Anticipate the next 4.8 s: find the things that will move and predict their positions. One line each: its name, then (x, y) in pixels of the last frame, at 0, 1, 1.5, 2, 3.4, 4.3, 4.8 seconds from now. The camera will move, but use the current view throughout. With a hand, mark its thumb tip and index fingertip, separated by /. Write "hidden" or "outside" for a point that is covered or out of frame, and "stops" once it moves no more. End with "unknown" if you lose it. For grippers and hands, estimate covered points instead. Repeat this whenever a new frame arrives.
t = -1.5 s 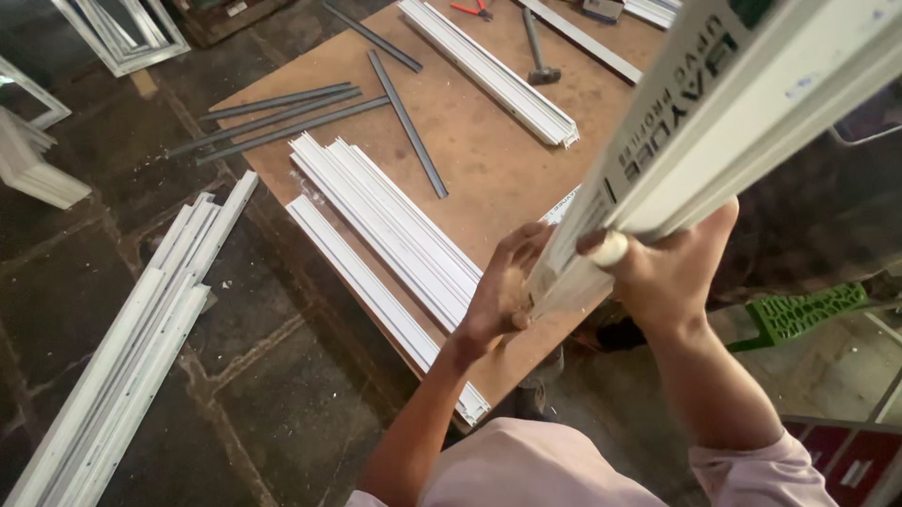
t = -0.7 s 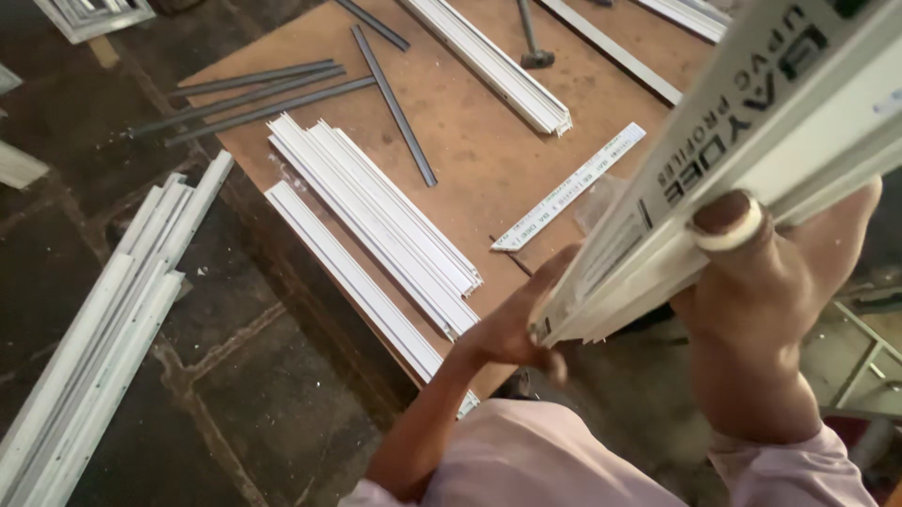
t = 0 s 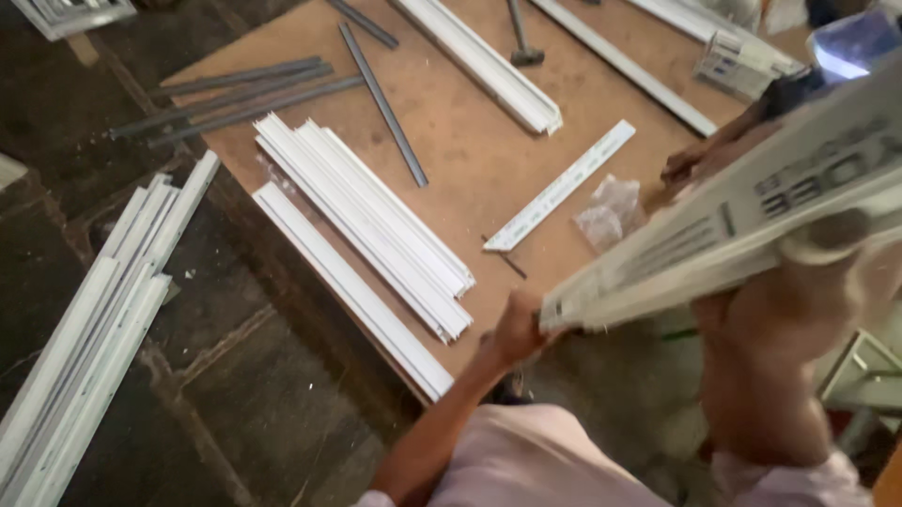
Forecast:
white uPVC profile: (747, 218) (781, 99) (773, 98) (809, 102) (672, 37) outside (358, 6)
grey steel channel: hidden hidden hidden hidden (531, 279) (490, 238) (468, 230)
left hand: (574, 315)/(560, 317) (586, 261)/(576, 261) (588, 269)/(588, 265) (596, 257)/(598, 252) (616, 205)/(609, 157) outside (440, 55)/(429, 52)
right hand: (755, 182)/(767, 120) (756, 140)/(797, 93) (739, 144)/(723, 111) (731, 167)/(734, 116) (662, 230)/(655, 178) (502, 241)/(486, 244) (486, 244)/(469, 245)

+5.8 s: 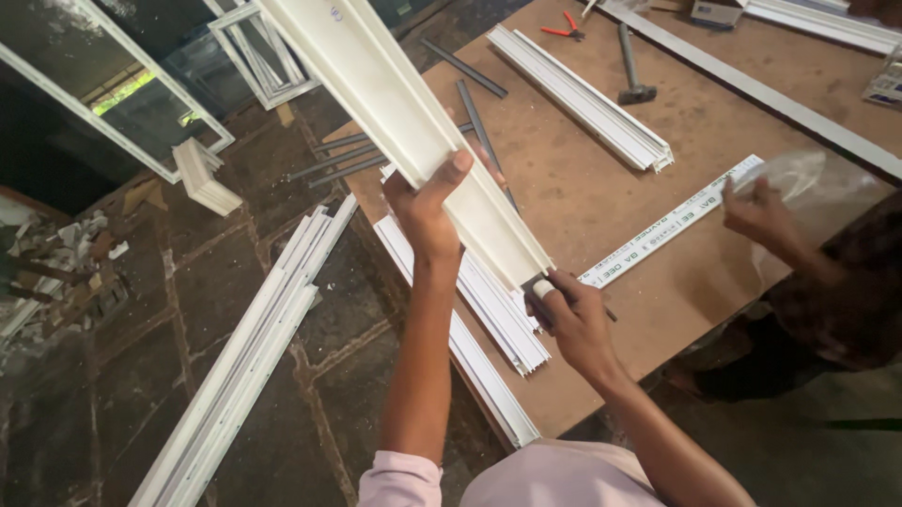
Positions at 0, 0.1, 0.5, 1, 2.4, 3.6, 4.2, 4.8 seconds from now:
white uPVC profile: (395, 113) (388, 106) (382, 101) (348, 104) (474, 334) (432, 311) (421, 281) (419, 274)
grey steel channel: (537, 300) (536, 301) (534, 304) (524, 296) (549, 273) stops
white uPVC profile: (490, 303) (490, 303) (490, 303) (490, 303) (490, 303) (490, 303) (412, 242) (420, 242)
left hand: (465, 155)/(449, 116) (464, 156)/(446, 113) (467, 164)/(449, 126) (422, 146)/(416, 133) (551, 375)/(546, 372) (496, 368)/(467, 341) (470, 319)/(444, 302) (473, 327)/(438, 302)
right hand: (546, 287)/(531, 296) (542, 287)/(529, 296) (541, 287)/(527, 295) (545, 306)/(532, 307) (470, 340)/(486, 290) (509, 443)/(522, 382) (503, 362)/(529, 330) (515, 367)/(548, 336)

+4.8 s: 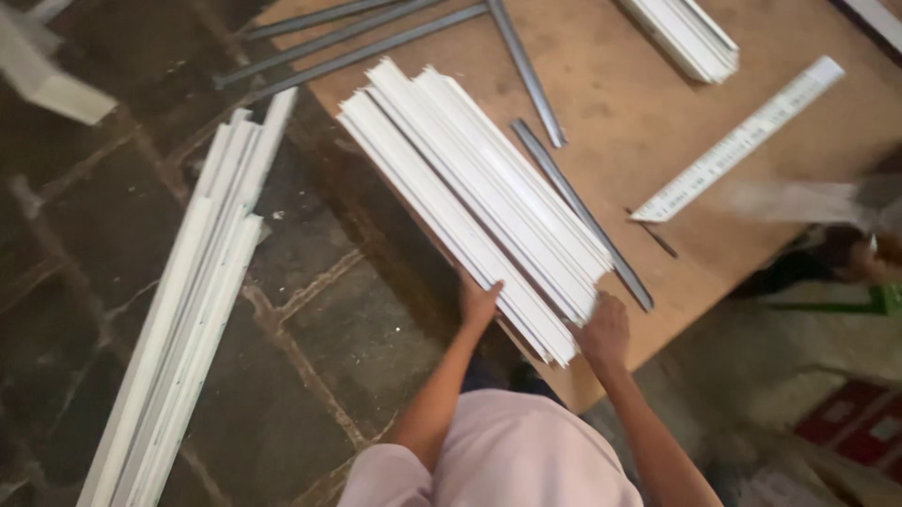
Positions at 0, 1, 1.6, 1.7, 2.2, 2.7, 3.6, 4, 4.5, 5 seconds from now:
grey steel channel: (524, 66) (524, 66) (524, 66) (524, 66) (524, 66) (509, 25) (653, 231) (619, 297) (622, 370) (617, 409)
white uPVC profile: (486, 197) (520, 230) (518, 226) (516, 225) (513, 241) stops
left hand: (507, 274)/(458, 246) (500, 273)/(463, 249) (497, 270)/(460, 247) (497, 270)/(462, 247) (503, 284)/(453, 260) (507, 282)/(456, 260) (562, 344)/(557, 328) (594, 300)/(593, 281) (609, 348)/(607, 344) (563, 333)/(558, 331)
right hand: (561, 316)/(598, 282) (590, 342)/(622, 316) (584, 337)/(618, 300) (580, 336)/(612, 305) (575, 245)/(581, 239) (537, 94)/(542, 86) (648, 347)/(641, 340) (629, 365)/(643, 360) (609, 384)/(609, 373) (598, 393)/(593, 400)

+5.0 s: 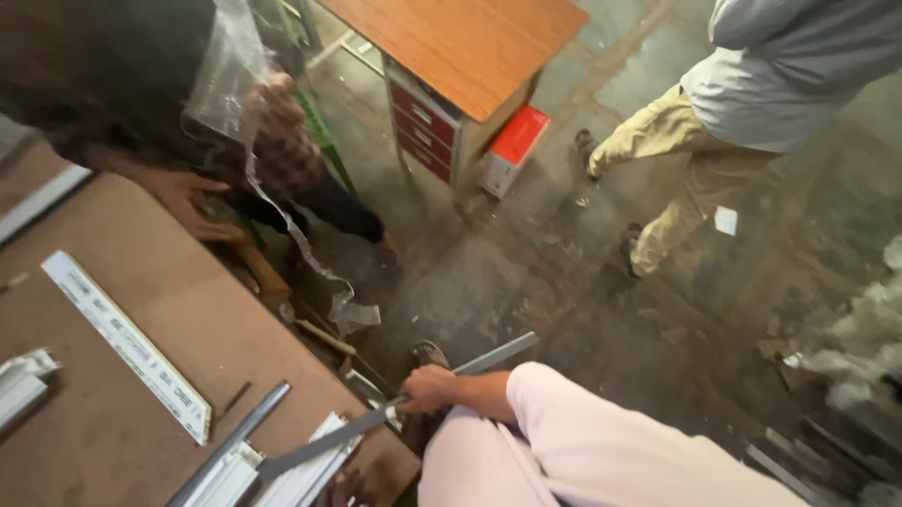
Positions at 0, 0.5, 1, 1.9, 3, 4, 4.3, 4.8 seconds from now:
grey steel channel: (399, 407) (402, 406) (417, 403) (367, 299) (419, 270) (426, 276) (419, 292) (402, 328)
white uPVC profile: (303, 472) (303, 472) (303, 472) (303, 472) outside outside outside outside
left hand: (345, 453)/(349, 448) (375, 452)/(378, 444) (361, 464)/(365, 456) (357, 438)/(367, 431) (350, 428)/(322, 410) (313, 453)/(273, 432) (285, 469)/(238, 459) outside
right hand: (394, 415)/(406, 407) (390, 416)/(410, 403) (398, 414)/(416, 403) (356, 297)/(367, 317) (404, 306)/(412, 288) (412, 305)/(420, 290) (412, 318)/(419, 296) (397, 345)/(398, 332)

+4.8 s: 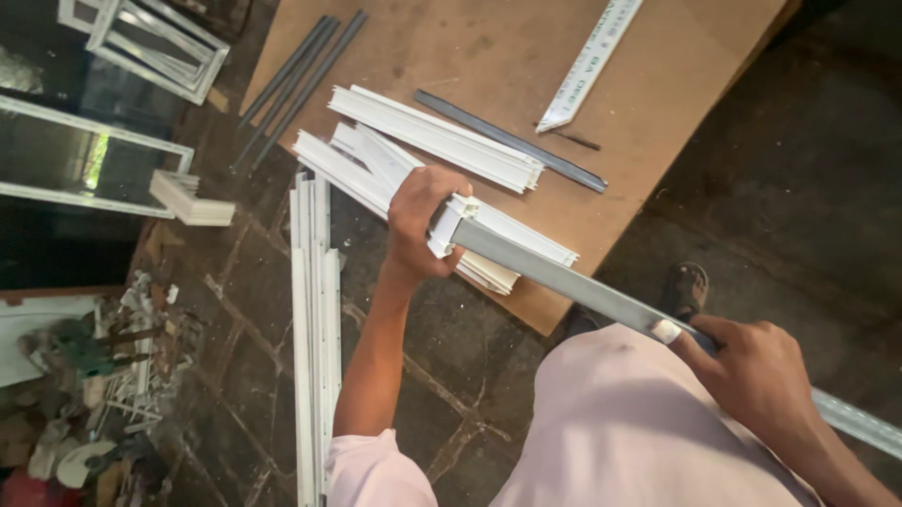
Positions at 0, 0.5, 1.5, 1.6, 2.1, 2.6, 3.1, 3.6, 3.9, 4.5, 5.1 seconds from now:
grey steel channel: (510, 141) (510, 141) (510, 141) (510, 141) (510, 141) (510, 141) (510, 141) (510, 141) (510, 141) (512, 137) (617, 202)
grey steel channel: (698, 342) (689, 341) (658, 331) (659, 331) (609, 307) (521, 277) hidden hidden hidden hidden hidden
white uPVC profile: (402, 176) (398, 178) (453, 191) (460, 192) (480, 204) (426, 208) (385, 227) (384, 224) (374, 229) (457, 217) (449, 207)
left hand: (466, 229)/(461, 186) (468, 227)/(477, 194) (581, 282)/(585, 255) (580, 282)/(578, 252) (579, 288)/(583, 253) (508, 266)/(512, 222) (489, 260)/(492, 227) (489, 258)/(489, 223) (475, 273)/(481, 238) (596, 293)/(602, 281) (609, 303)/(622, 248)
right hand: (671, 337)/(687, 329) (705, 357)/(750, 377) outside outside (658, 253)/(631, 250) (557, 284)/(543, 271) (521, 261)/(514, 219) (512, 249)/(507, 210) (606, 239)/(588, 228) (592, 180)/(579, 144) (672, 250)/(686, 274)

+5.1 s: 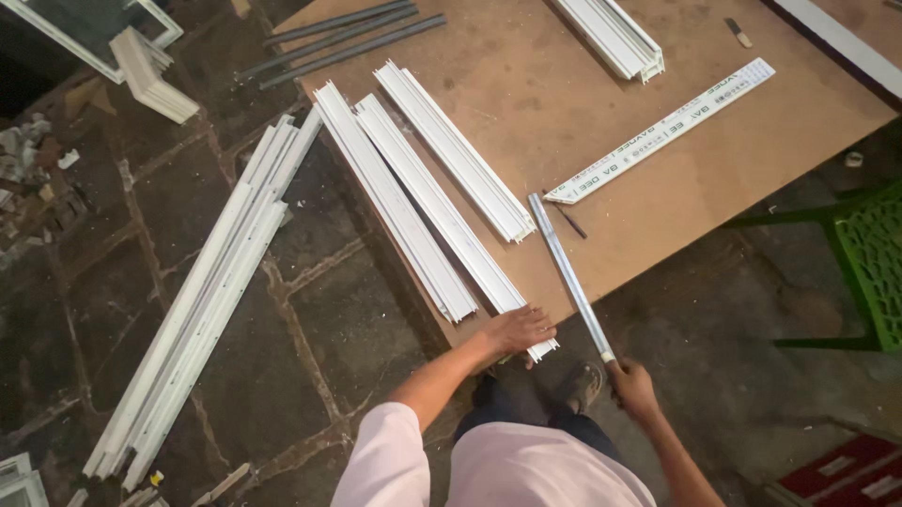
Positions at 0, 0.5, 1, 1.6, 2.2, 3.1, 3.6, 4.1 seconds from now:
grey steel channel: (576, 289) (597, 310) (579, 305) (576, 293) (575, 302) (588, 308) (590, 316) (619, 335)
white uPVC profile: (451, 225) (455, 218) (440, 210) (423, 197) (408, 192) stops
left hand: (528, 371)/(560, 329) (521, 349)/(555, 320) (501, 338)/(536, 316) (511, 290)/(531, 277) (449, 249)/(483, 233) (481, 252)/(497, 241) (488, 257)/(506, 244) (465, 249)/(489, 228)
right hand: (599, 348)/(600, 373) (624, 370)/(623, 388) (602, 365)/(599, 384) (600, 349)/(598, 370) (590, 357)/(591, 374) (609, 378)/(607, 392) (616, 392)/(610, 403) (647, 424)/(640, 435)

